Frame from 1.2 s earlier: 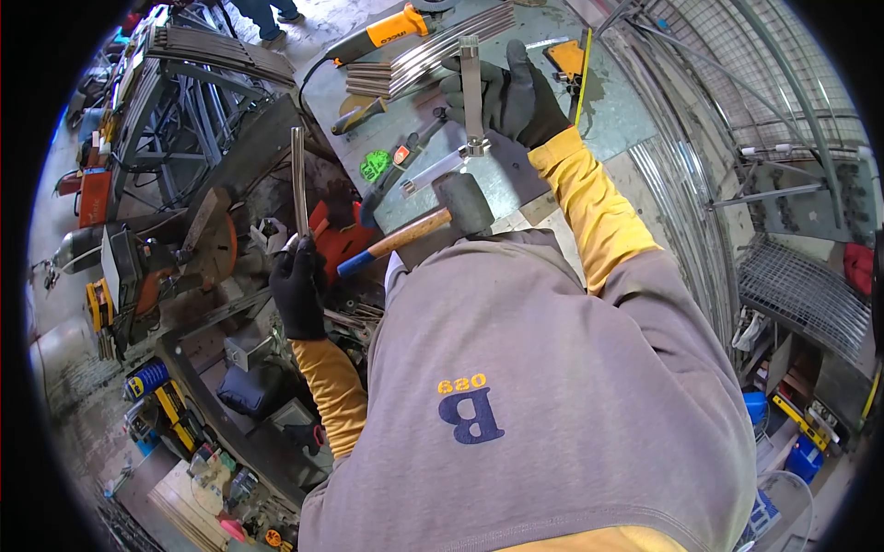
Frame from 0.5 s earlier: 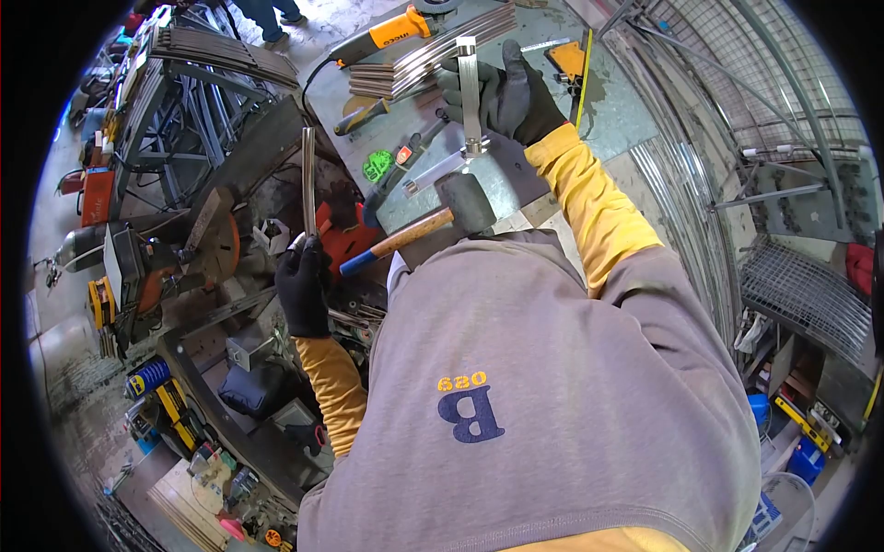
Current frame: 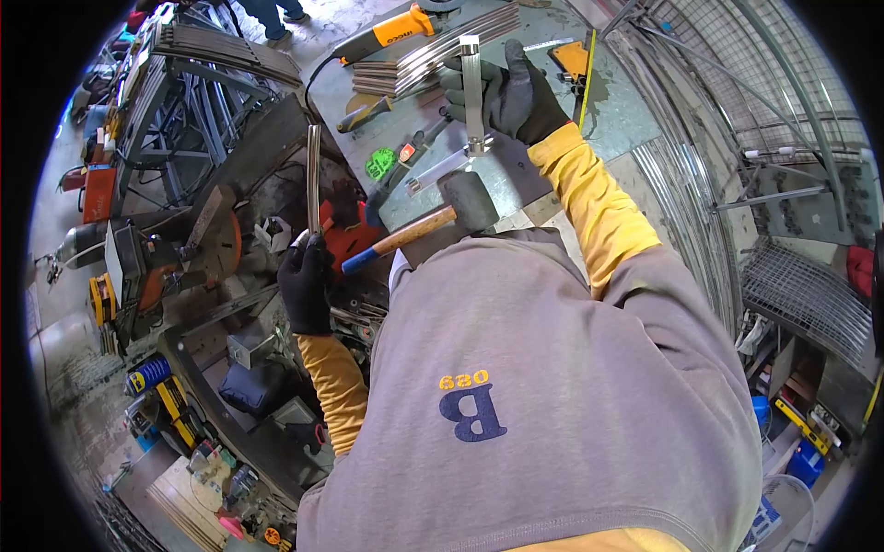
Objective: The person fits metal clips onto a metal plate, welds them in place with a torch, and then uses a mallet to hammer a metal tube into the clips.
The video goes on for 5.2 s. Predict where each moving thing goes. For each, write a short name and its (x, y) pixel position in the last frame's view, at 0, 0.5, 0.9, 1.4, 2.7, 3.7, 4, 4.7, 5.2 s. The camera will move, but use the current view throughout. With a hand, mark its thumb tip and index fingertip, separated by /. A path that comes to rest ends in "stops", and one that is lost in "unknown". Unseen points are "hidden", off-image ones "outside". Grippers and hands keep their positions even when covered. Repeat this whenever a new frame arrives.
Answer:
shiny metal tube: (314, 188) (314, 189) (318, 188) (323, 185) (432, 104) stops
metal plate with clips and fitted tube: (472, 95) (472, 95) (476, 100) (491, 105) (540, 178) (493, 191) stops
rubber mallet with wooden handle: (434, 221) (434, 221) (434, 221) (434, 221) (433, 220) (357, 123) (427, 75) (438, 73) (438, 73)
left hand: (312, 238)/(319, 241) (313, 238)/(319, 238) (316, 238)/(322, 236) (320, 236)/(326, 230) (376, 207)/(374, 189) (345, 161)/(341, 134) (421, 93)/(416, 75) (418, 173)/(392, 142) (418, 170)/(400, 157)
right hand: (519, 42)/(446, 62) (519, 41)/(446, 64) (513, 48)/(452, 69) (499, 77)/(480, 89) (514, 180)/(507, 162) (462, 203)/(454, 199) (464, 209)/(451, 199) (456, 214)/(462, 203) (454, 219)/(464, 207)

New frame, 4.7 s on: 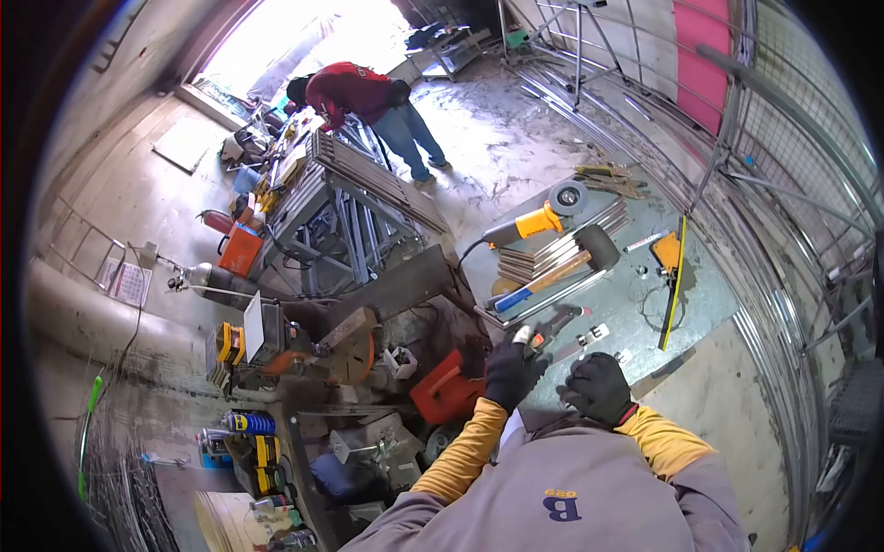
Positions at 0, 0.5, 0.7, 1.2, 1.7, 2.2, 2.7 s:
metal plate with clips and fitted tube: (594, 379) (596, 380) (596, 381) (595, 383) (596, 380) (591, 387) (576, 401)
black welding torch with pink tip: (540, 338) (540, 337) (539, 336) (539, 335) (504, 340) (442, 372) (442, 418)
left hand: (543, 356)/(526, 328) (543, 353)/(531, 339) (543, 352)/(529, 346) (543, 349)/(527, 345) (512, 359)/(510, 353) (451, 389)/(454, 383) (445, 433)/(444, 415)
right hand: (567, 394)/(572, 385) (565, 398)/(574, 390) (565, 399)/(573, 391) (565, 399)/(573, 392) (566, 397)/(574, 388) (563, 398)/(570, 389) (584, 395)/(589, 376)

